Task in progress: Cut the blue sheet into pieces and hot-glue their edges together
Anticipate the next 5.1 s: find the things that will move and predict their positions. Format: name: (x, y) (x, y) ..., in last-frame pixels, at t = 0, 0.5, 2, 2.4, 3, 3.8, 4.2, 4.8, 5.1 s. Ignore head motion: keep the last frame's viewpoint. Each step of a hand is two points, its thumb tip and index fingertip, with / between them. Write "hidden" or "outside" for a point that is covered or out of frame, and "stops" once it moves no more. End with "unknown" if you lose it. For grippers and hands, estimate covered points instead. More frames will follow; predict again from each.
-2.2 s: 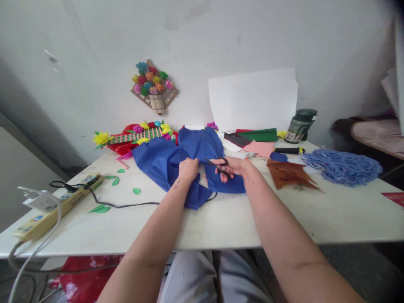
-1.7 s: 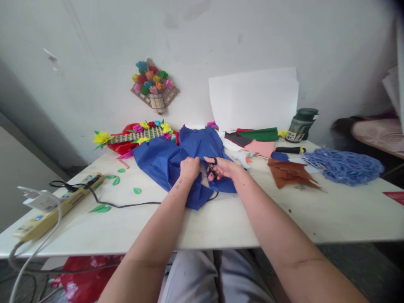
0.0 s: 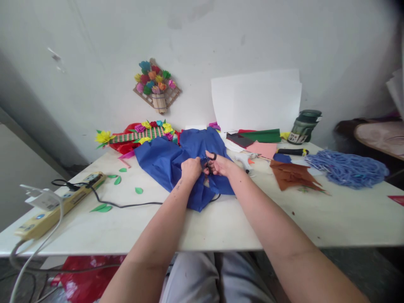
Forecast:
black-handled scissors: (210, 162) (210, 165) (217, 162) (222, 157) (217, 158) (217, 161) (213, 164) (205, 162) (205, 163)
left hand: (200, 162)/(198, 162) (199, 161)/(198, 163) (195, 158)/(194, 160) (193, 162)/(199, 153) (201, 168)/(206, 160) (197, 165)/(194, 155) (193, 159)/(193, 159) stops
right hand: (208, 149)/(205, 164) (204, 152)/(205, 163) (210, 156)/(213, 167) (217, 153)/(218, 163) (210, 151)/(212, 159) (209, 152)/(212, 163) (207, 153)/(209, 167) (202, 149)/(202, 163) (201, 152)/(202, 163)

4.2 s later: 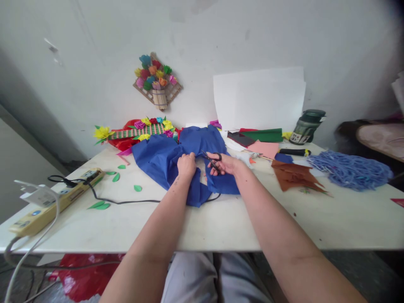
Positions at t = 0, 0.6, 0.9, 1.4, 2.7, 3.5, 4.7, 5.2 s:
black-handled scissors: (213, 162) (206, 161) (206, 162) (206, 161) (208, 158) (207, 158) (207, 154) (209, 152)
right hand: (208, 152)/(210, 166) (203, 147)/(203, 161) (201, 150)/(203, 162) (202, 148)/(202, 161) (207, 145)/(205, 160) (204, 145)/(203, 159) (200, 146)/(204, 157) (201, 145)/(205, 155)

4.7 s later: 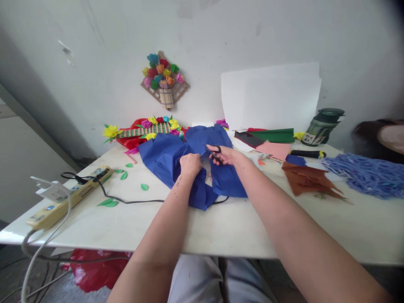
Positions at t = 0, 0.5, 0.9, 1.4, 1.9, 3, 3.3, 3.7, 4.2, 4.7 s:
black-handled scissors: (214, 154) (216, 152) (215, 149) (215, 148) (212, 148) (206, 147) (204, 146) (201, 147) (199, 146) (197, 146)
right hand: (208, 145)/(211, 157) (208, 145)/(212, 155) (207, 145)/(211, 154) (205, 146)/(210, 153) (202, 148)/(207, 152) (193, 145)/(204, 148) (192, 143)/(200, 149) (190, 143)/(199, 148) (187, 143)/(196, 147) (185, 142)/(192, 146)

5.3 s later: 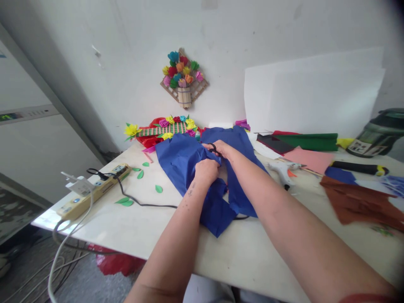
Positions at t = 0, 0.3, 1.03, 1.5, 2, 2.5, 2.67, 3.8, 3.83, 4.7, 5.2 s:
black-handled scissors: (214, 150) (214, 149) (249, 138) (259, 159) (264, 169) (264, 169) (264, 169) (264, 169) (264, 169) hidden hidden
blue fabric sheet: (187, 168) (187, 169) (195, 172) (194, 173) (193, 173) (197, 169) (198, 174) (193, 136) (193, 135) (199, 117) (207, 163)
left hand: (217, 167)/(219, 168) (218, 168)/(219, 169) (208, 151)/(205, 156) (186, 167)/(169, 161) (179, 168)/(162, 164) (176, 154)/(175, 150) (168, 148)/(167, 144) (109, 103)/(137, 107) (101, 106)/(135, 108) outside/(37, 30) (176, 146)/(175, 146)
right hand: (201, 144)/(210, 150) (201, 144)/(209, 149) (237, 138)/(244, 145) (257, 164)/(259, 159) (208, 182)/(207, 177) (217, 166)/(212, 162) (233, 162)/(226, 157) (255, 120)/(242, 118) (258, 116)/(246, 115) (276, 108)/(261, 111) (252, 150)/(248, 150)

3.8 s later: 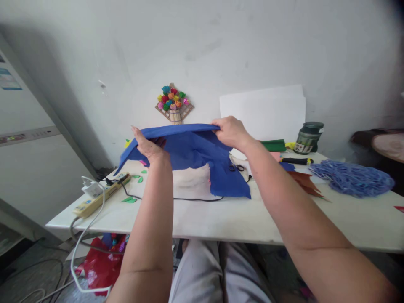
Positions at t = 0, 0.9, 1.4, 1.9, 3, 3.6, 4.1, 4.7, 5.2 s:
blue fabric sheet: (181, 142) (183, 133) (194, 165) (195, 175) (197, 181) (198, 176) (195, 171) (197, 172) (201, 169)
left hand: (132, 129)/(146, 129) (106, 107)/(121, 105) (170, 154)/(169, 154) (166, 160)/(162, 157) (201, 173)/(203, 170) (200, 168)/(199, 171) (200, 162)/(197, 167) (202, 169)/(204, 167) (201, 174)/(206, 174)
right hand: (215, 131)/(210, 131) (222, 127)/(216, 128) (225, 153)/(224, 154) (215, 162)/(216, 160) (212, 189)/(205, 175) (219, 186)/(220, 188) (213, 166)/(214, 168) (215, 162)/(217, 161) (241, 153)/(242, 153)

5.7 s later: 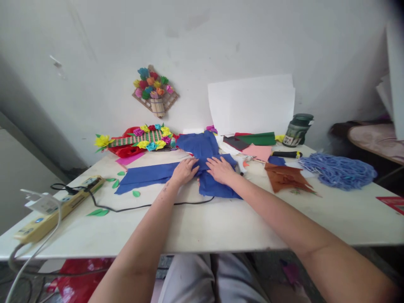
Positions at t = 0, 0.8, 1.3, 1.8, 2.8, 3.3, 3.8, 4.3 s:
blue fabric sheet: (183, 170) (176, 172) (153, 160) (143, 179) (162, 171) (172, 169) (177, 167) (173, 172)
left hand: (197, 168)/(198, 162) (198, 176)/(193, 166) (164, 162)/(167, 160) (140, 162)/(125, 166) (175, 166)/(175, 162) unknown
right hand: (207, 170)/(205, 163) (219, 161)/(220, 166) (169, 152)/(156, 143) (161, 185)/(159, 177) (181, 156)/(181, 158) (169, 174)/(169, 169) (176, 174)/(177, 166) (180, 165)/(184, 155)

